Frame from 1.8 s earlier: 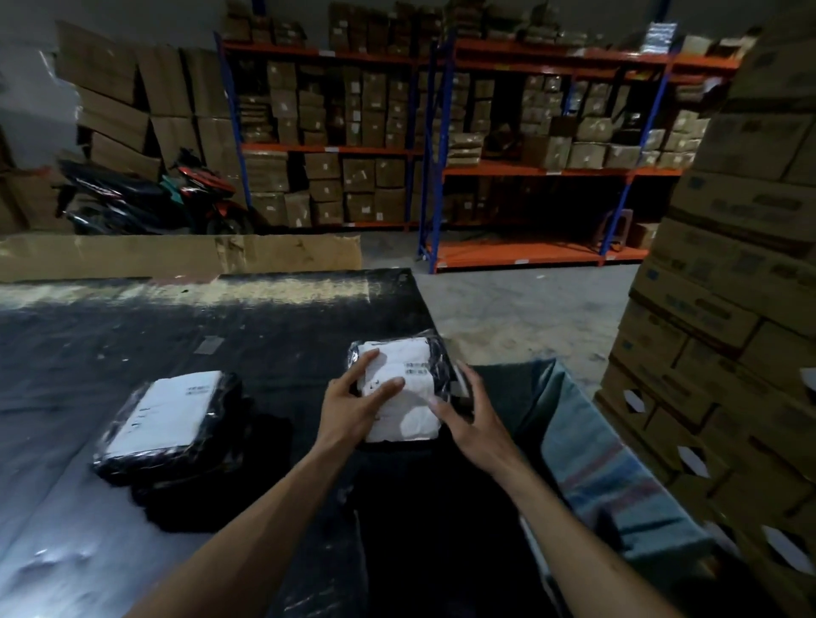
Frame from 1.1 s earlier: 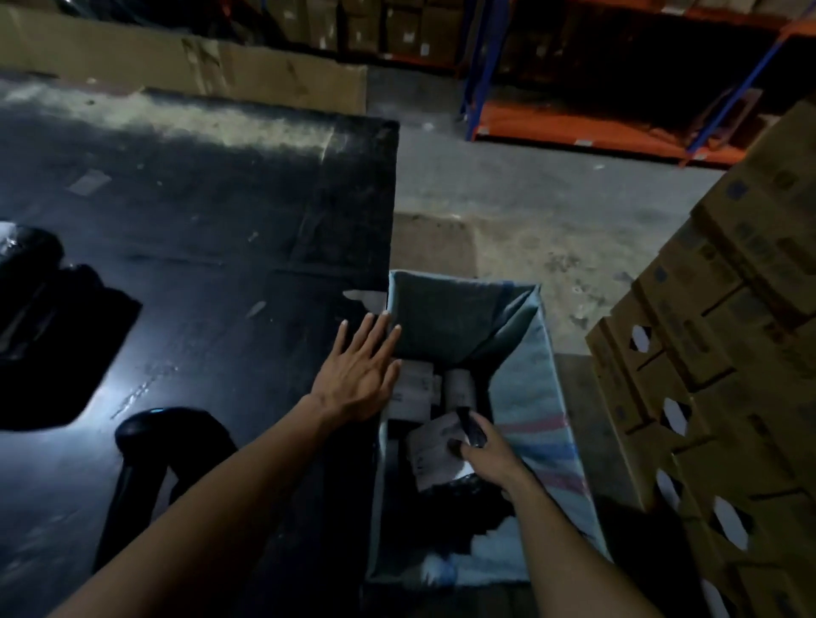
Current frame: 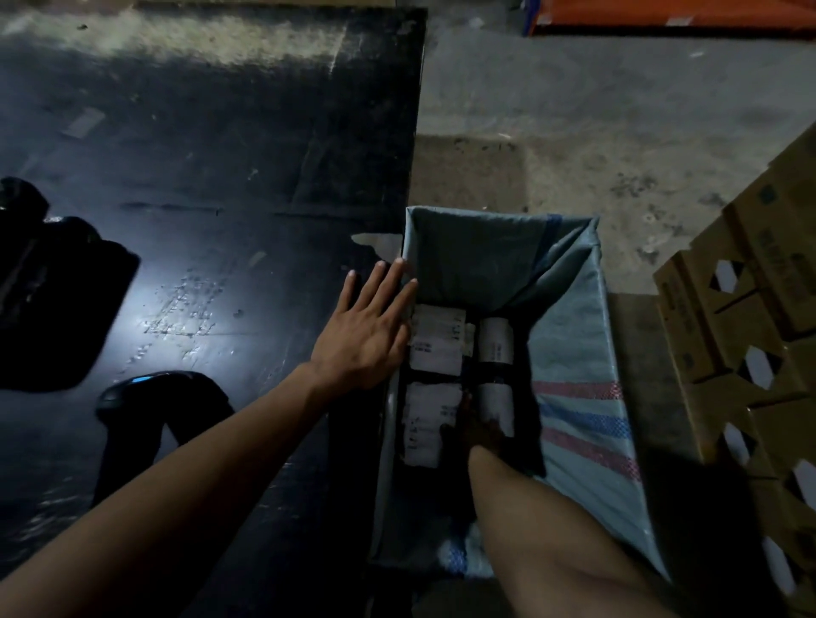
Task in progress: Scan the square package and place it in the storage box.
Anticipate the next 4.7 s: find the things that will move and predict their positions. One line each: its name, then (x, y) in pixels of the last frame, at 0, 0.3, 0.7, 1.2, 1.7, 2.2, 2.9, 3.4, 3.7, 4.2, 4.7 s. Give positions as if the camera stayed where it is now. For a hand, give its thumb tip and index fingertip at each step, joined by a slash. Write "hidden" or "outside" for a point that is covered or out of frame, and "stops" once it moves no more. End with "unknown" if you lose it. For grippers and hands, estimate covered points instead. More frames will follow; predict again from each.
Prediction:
black-wrapped square package with white label: (15, 214) (15, 214) (15, 214) (28, 235) (41, 225) (5, 186) outside (34, 218) (143, 213) (501, 310) (451, 334)
black handheld barcode scanner: (134, 427) (134, 427) (134, 427) (134, 427) (113, 412) outside outside (159, 404) (150, 393) stops
left hand: (407, 323)/(410, 277) (410, 323)/(411, 280) (321, 254)/(325, 212) outside outside outside outside outside (69, 248)/(75, 141) (407, 272)/(402, 231) (406, 292)/(412, 252)
right hand: (447, 417)/(476, 395) (484, 391)/(499, 383) (399, 307)/(429, 298) (45, 396)/(192, 367) (81, 386)/(119, 366) outside outside/(2, 228) (86, 378)/(190, 347) (122, 282)/(225, 208) (513, 302)/(563, 268) (456, 327)/(480, 306)

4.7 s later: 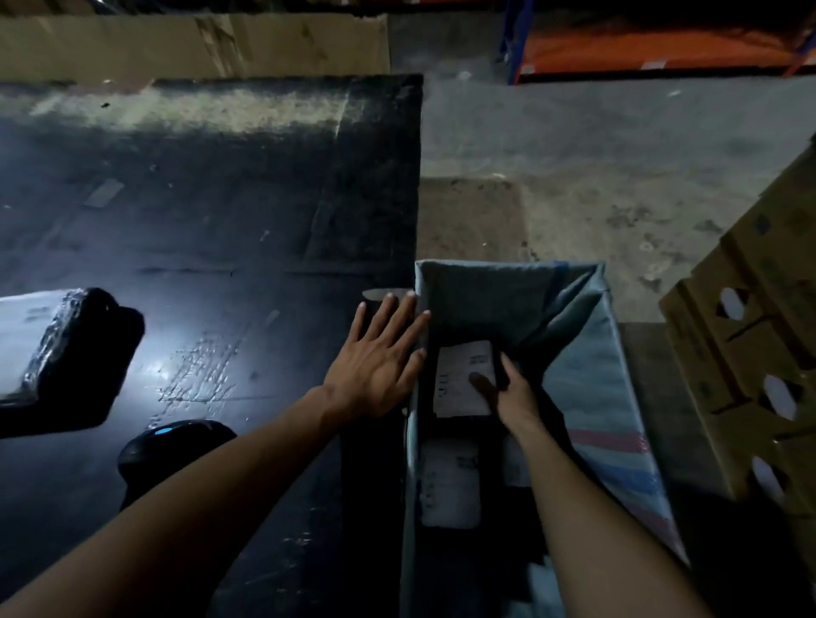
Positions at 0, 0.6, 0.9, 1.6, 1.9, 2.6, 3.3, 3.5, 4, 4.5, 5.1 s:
flatter black-wrapped package with white label: (36, 347) (36, 347) (36, 347) (31, 345) (11, 359) outside outside outside (89, 396) (494, 460) (454, 471)
black handheld barcode scanner: (159, 461) (159, 461) (159, 461) (159, 461) (172, 491) outside (55, 476) (157, 516) (173, 523) stops
left hand: (421, 348)/(424, 307) (421, 350)/(423, 309) (427, 346)/(419, 296) (7, 353)/outside outside outside outside outside (130, 395)/(112, 276) (434, 388)/(424, 336) (425, 406)/(422, 351)
right hand: (470, 375)/(491, 351) (457, 373)/(487, 346) (457, 359)/(491, 329) (31, 459)/(201, 401) (124, 483)/(187, 418) outside outside/(60, 394) (93, 486)/(160, 453) (207, 433)/(293, 370) (500, 440)/(554, 388) (456, 466)/(479, 428)

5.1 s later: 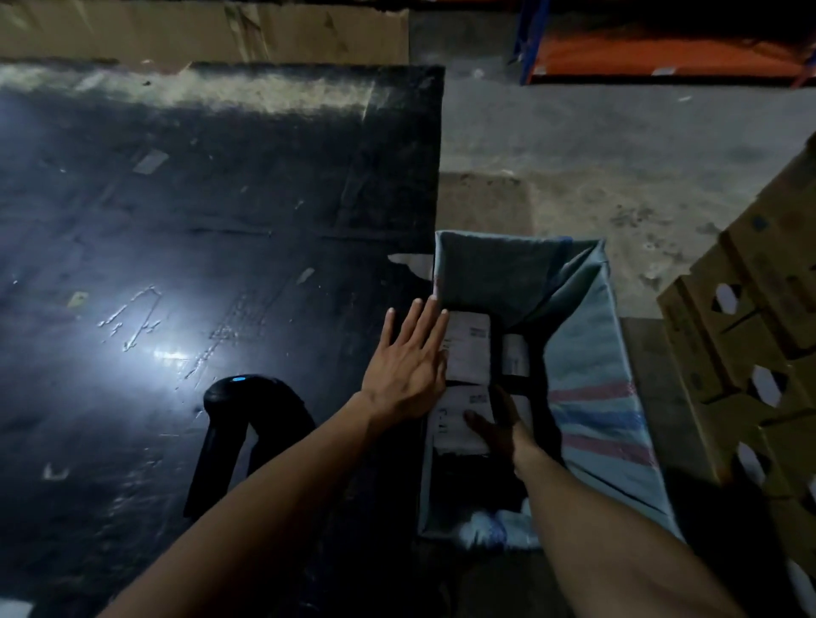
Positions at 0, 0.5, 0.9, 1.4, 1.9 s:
flatter black-wrapped package with white label: (463, 422) (461, 435) (465, 448) hidden hidden
black handheld barcode scanner: (227, 427) (227, 427) (227, 427) (227, 427) (243, 421)
left hand: (444, 351)/(442, 307) (445, 352)/(444, 309) (453, 352)/(440, 310) (210, 333)/(205, 306) (202, 372)/(197, 331)
right hand: (465, 417)/(486, 388) (461, 431)/(494, 399) (462, 378)/(504, 355) (227, 340)/(302, 322) (203, 373)/(272, 364)

